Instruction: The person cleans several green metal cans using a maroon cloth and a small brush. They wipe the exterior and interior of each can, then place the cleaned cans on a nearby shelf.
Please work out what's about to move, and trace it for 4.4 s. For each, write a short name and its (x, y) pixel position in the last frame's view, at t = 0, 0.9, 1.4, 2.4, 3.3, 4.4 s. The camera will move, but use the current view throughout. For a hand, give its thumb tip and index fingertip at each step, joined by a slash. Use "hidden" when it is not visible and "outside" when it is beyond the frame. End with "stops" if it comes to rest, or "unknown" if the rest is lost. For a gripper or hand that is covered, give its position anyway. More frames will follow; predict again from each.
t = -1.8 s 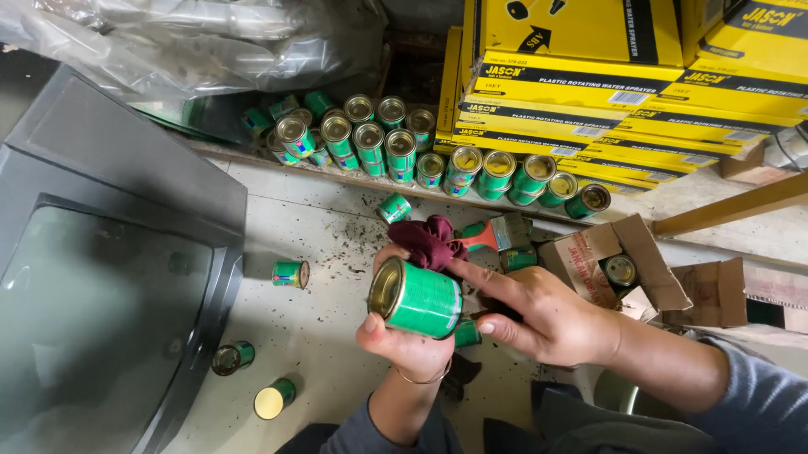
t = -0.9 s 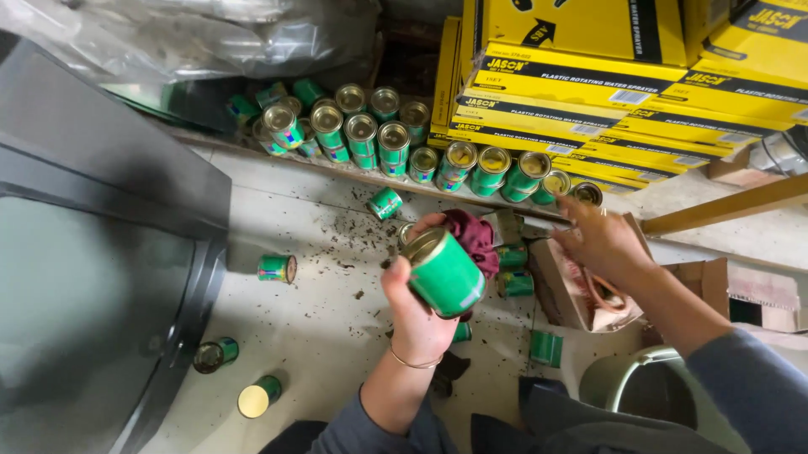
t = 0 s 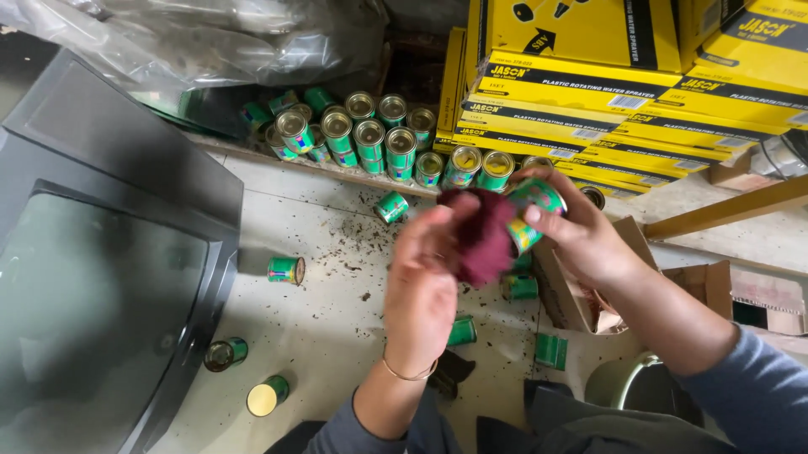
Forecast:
green metal can: (533, 212) (517, 255) (474, 291) (533, 247) (515, 262) (546, 258)
maroon cloth: (480, 236) (474, 237) (449, 220) (506, 210) (486, 262) (430, 249)
left hand: (456, 274)/(450, 210) (449, 238)/(463, 218) (444, 228)/(451, 212) (505, 262)/(501, 207) (482, 281)/(477, 241) (421, 181)/(442, 196)
right hand: (523, 209)/(511, 170) (527, 268)/(522, 214) (449, 288)/(462, 272) (534, 206)/(521, 204) (511, 235)/(490, 222) (561, 224)/(523, 221)

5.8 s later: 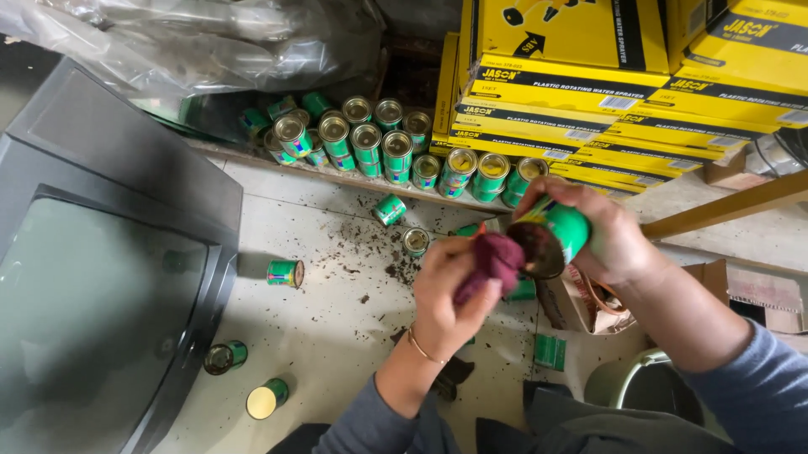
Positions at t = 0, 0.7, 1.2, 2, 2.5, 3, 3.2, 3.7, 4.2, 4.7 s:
green metal can: (550, 237) (515, 237) (493, 273) (513, 244) (501, 235) (511, 248) (507, 248) (486, 237) (486, 252) (491, 249)
maroon cloth: (492, 264) (487, 231) (505, 326) (508, 269) (461, 228) (468, 241) (469, 240) (452, 240) stops
left hand: (494, 269)/(484, 260) (495, 250)/(485, 227) (456, 240)/(477, 245) (486, 274)/(501, 260) (462, 245)/(469, 198) (475, 244)/(480, 209) (485, 248)/(475, 201) (443, 237)/(454, 210) (447, 225)/(464, 225) (463, 253)/(459, 232)
right hand: (552, 190)/(521, 208) (494, 258)/(508, 214) (480, 339)/(459, 232) (487, 274)/(491, 217) (524, 232)/(489, 168) (518, 259)/(501, 195) (533, 252)/(520, 180) (505, 248)/(482, 212) (487, 294)/(477, 234) (476, 287)/(483, 221)

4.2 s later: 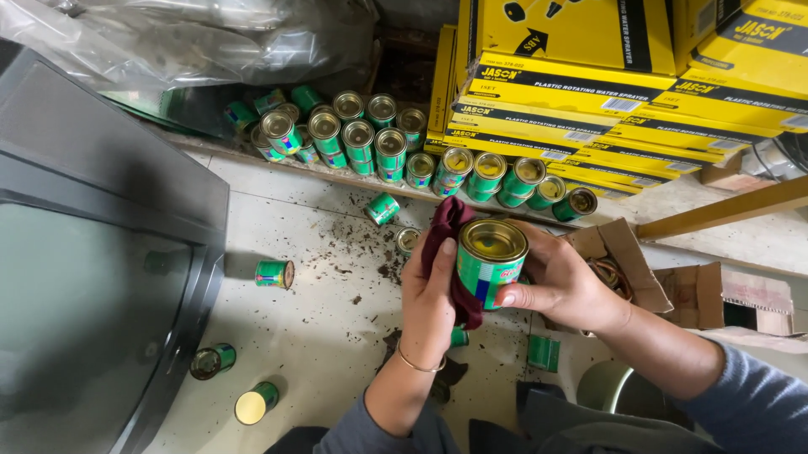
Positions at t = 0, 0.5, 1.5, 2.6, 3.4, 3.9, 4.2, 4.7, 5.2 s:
green metal can: (490, 262) (494, 258) (503, 254) (581, 191) outside outside outside outside outside
maroon cloth: (448, 248) (451, 250) (460, 266) (568, 270) outside outside outside outside outside
left hand: (449, 234)/(467, 234) (466, 263)/(461, 241) (453, 254)/(466, 232) (555, 222)/(577, 213) outside outside outside outside outside
right hand: (490, 306)/(479, 242) (478, 299)/(486, 228) (516, 297)/(499, 187) (586, 224)/(604, 149) outside unknown

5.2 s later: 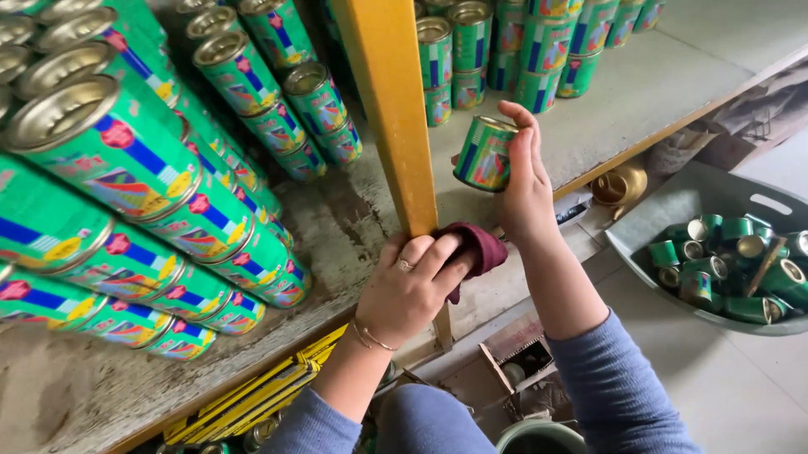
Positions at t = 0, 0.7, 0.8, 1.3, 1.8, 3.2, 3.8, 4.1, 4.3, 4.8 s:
green metal can: (487, 154) (479, 161) (480, 162) (512, 147) (512, 149) (495, 164) (492, 172) (483, 172) (479, 171) (583, 137)
maroon cloth: (475, 250) (475, 256) (476, 257) (477, 255) (474, 251) (435, 240) (464, 273) (461, 286) (474, 295) (484, 296)
left hand: (452, 263)/(474, 254) (454, 265)/(472, 257) (456, 262)/(473, 256) (455, 262)/(474, 255) (462, 261)/(470, 261) (424, 250)/(421, 235) (456, 271)/(445, 273) (451, 273)/(469, 265) (466, 268)/(496, 243) (467, 276)/(495, 245)
right hand: (526, 133)/(497, 104) (506, 146)/(489, 121) (506, 147)/(490, 119) (563, 139)/(537, 107) (568, 134)/(541, 102) (527, 129)/(503, 121) (506, 167)/(504, 136) (487, 171)/(493, 126) (478, 171)/(486, 125) (573, 154)/(612, 85)

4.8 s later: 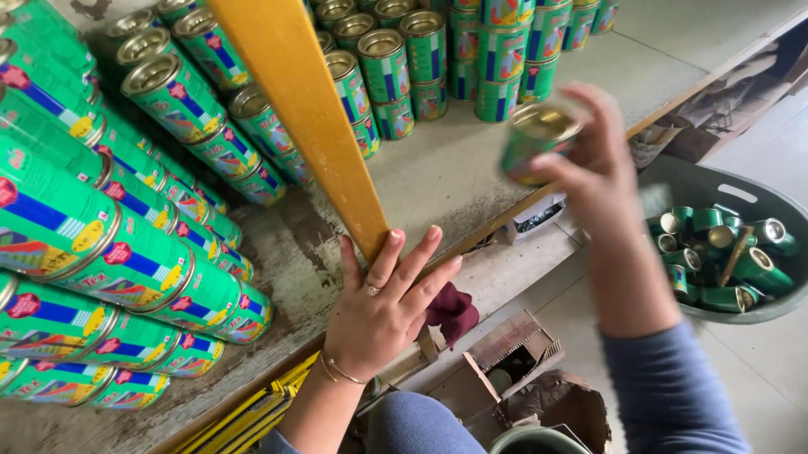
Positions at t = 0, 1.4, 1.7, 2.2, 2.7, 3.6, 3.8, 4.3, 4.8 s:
green metal can: (540, 144) outside outside outside outside hidden hidden hidden hidden
maroon cloth: (451, 311) (443, 308) (443, 306) (443, 307) (448, 302) outside outside outside outside
left hand: (433, 292)/(459, 258) (443, 282)/(457, 258) (438, 284)/(455, 257) (439, 286)/(455, 258) (449, 288)/(461, 255) outside outside outside outside
right hand: (532, 161)/(565, 90) outside outside unknown

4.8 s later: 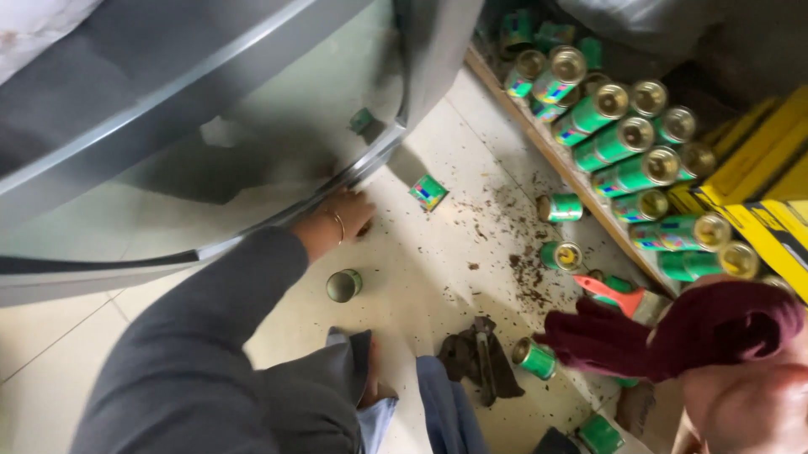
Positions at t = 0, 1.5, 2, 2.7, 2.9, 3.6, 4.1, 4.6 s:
maroon cloth: (675, 330) outside outside outside (797, 452) (792, 432) outside (796, 425)
green metal can with rusty end: (359, 223) outside outside outside outside outside outside outside
left hand: (356, 236)/(360, 230) outside outside (770, 319)/outside (776, 328)/outside outside (807, 368)/outside (756, 292)/outside
right hand: (778, 309)/(721, 320) outside outside outside (786, 450)/outside (804, 401)/outside outside (782, 429)/outside

